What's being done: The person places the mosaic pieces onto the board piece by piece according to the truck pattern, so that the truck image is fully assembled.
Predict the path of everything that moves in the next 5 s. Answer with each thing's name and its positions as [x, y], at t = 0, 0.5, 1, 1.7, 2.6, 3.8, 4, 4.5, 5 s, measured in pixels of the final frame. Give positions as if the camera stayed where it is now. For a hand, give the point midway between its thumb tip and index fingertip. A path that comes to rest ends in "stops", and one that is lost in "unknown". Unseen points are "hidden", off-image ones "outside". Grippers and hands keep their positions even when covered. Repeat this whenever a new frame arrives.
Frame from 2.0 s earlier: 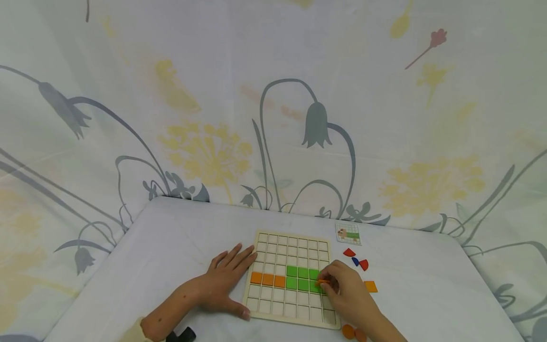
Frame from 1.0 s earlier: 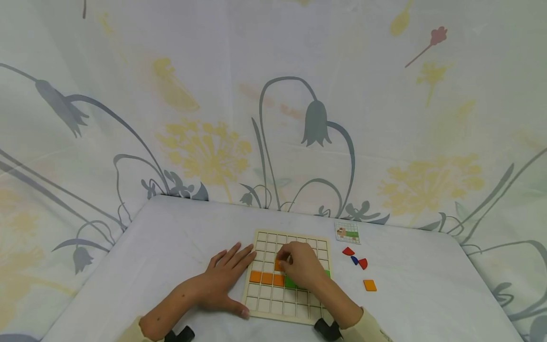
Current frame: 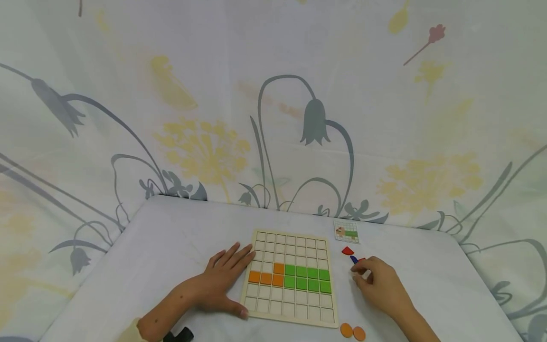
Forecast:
orange square tile: [368, 282] [368, 282] [361, 279] [327, 260] [280, 255] stops
red quarter-circle tile: [347, 251] [347, 251] [347, 251] [347, 251] [347, 251] [345, 251] [347, 250] [340, 250] [334, 251]
right hand: [353, 274] [363, 282] [357, 278] [325, 261] [283, 251] [345, 245] [348, 248] [348, 251] [337, 250]

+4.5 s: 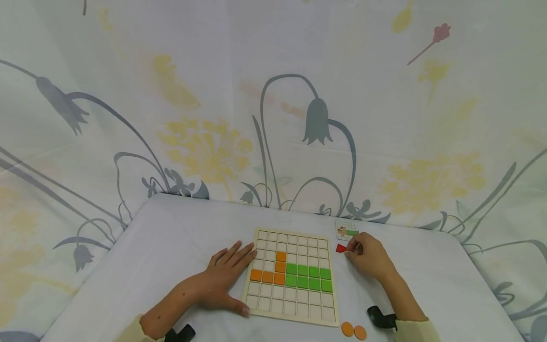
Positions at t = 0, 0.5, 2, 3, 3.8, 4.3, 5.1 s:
red quarter-circle tile: [341, 249] [336, 250] [297, 258] [257, 262] stops
right hand: [349, 251] [339, 249] [297, 257] [261, 258] [264, 257] [313, 254] [364, 260]

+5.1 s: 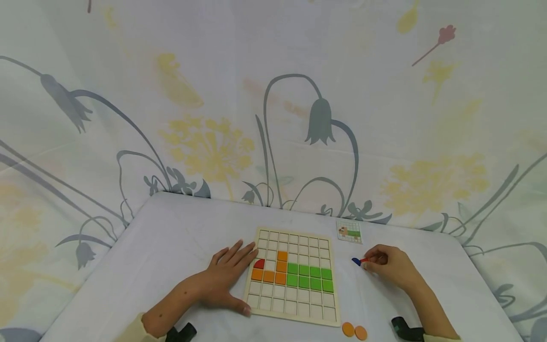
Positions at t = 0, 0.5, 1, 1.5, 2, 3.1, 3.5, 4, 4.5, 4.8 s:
red quarter-circle tile: [364, 260] [369, 263] [370, 262] [342, 256] [304, 253] [272, 255] stops
right hand: [366, 260] [368, 262] [367, 262] [343, 258] [306, 252] [273, 251] [278, 249] [325, 250] [359, 259] [358, 259]

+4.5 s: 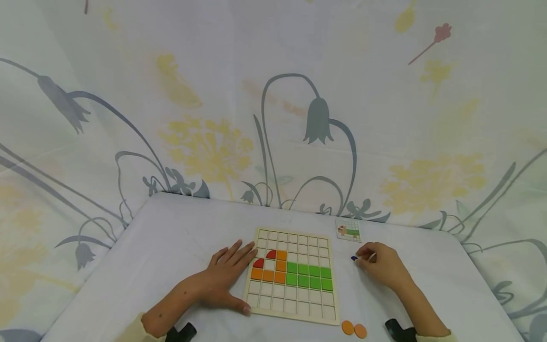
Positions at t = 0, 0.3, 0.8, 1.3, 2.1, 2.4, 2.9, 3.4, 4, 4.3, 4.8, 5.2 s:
blue semicircle tile: [355, 258] [354, 258] [332, 251] [291, 252] [267, 265] stops
orange round tile: [348, 327] [348, 327] [348, 327] [348, 327] [348, 327] [348, 327] [348, 327] [348, 327] [348, 327] [346, 323] [345, 323] [328, 300]
right hand: [358, 257] [357, 258] [332, 251] [292, 253] [268, 261] [267, 262] [287, 261] [328, 276] [349, 322] [348, 320] [343, 320] [328, 298]

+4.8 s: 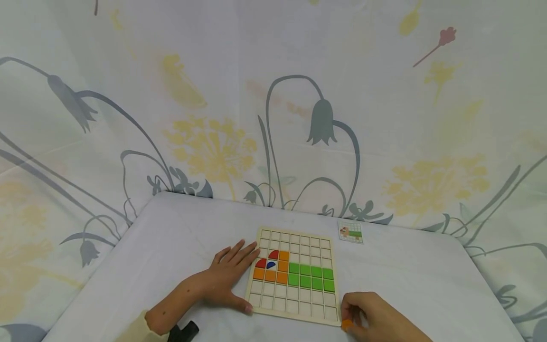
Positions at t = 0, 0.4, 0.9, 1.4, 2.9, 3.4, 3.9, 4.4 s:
orange round tile: [347, 324] [330, 301] [319, 295] [317, 296] [318, 296] hidden hidden hidden
orange round tile: [362, 333] [362, 333] [362, 333] [362, 333] [351, 323] [307, 298] [274, 287] hidden
right hand: [345, 321] [330, 299] [319, 291] [318, 294] [346, 320] [305, 296] [275, 283] unknown

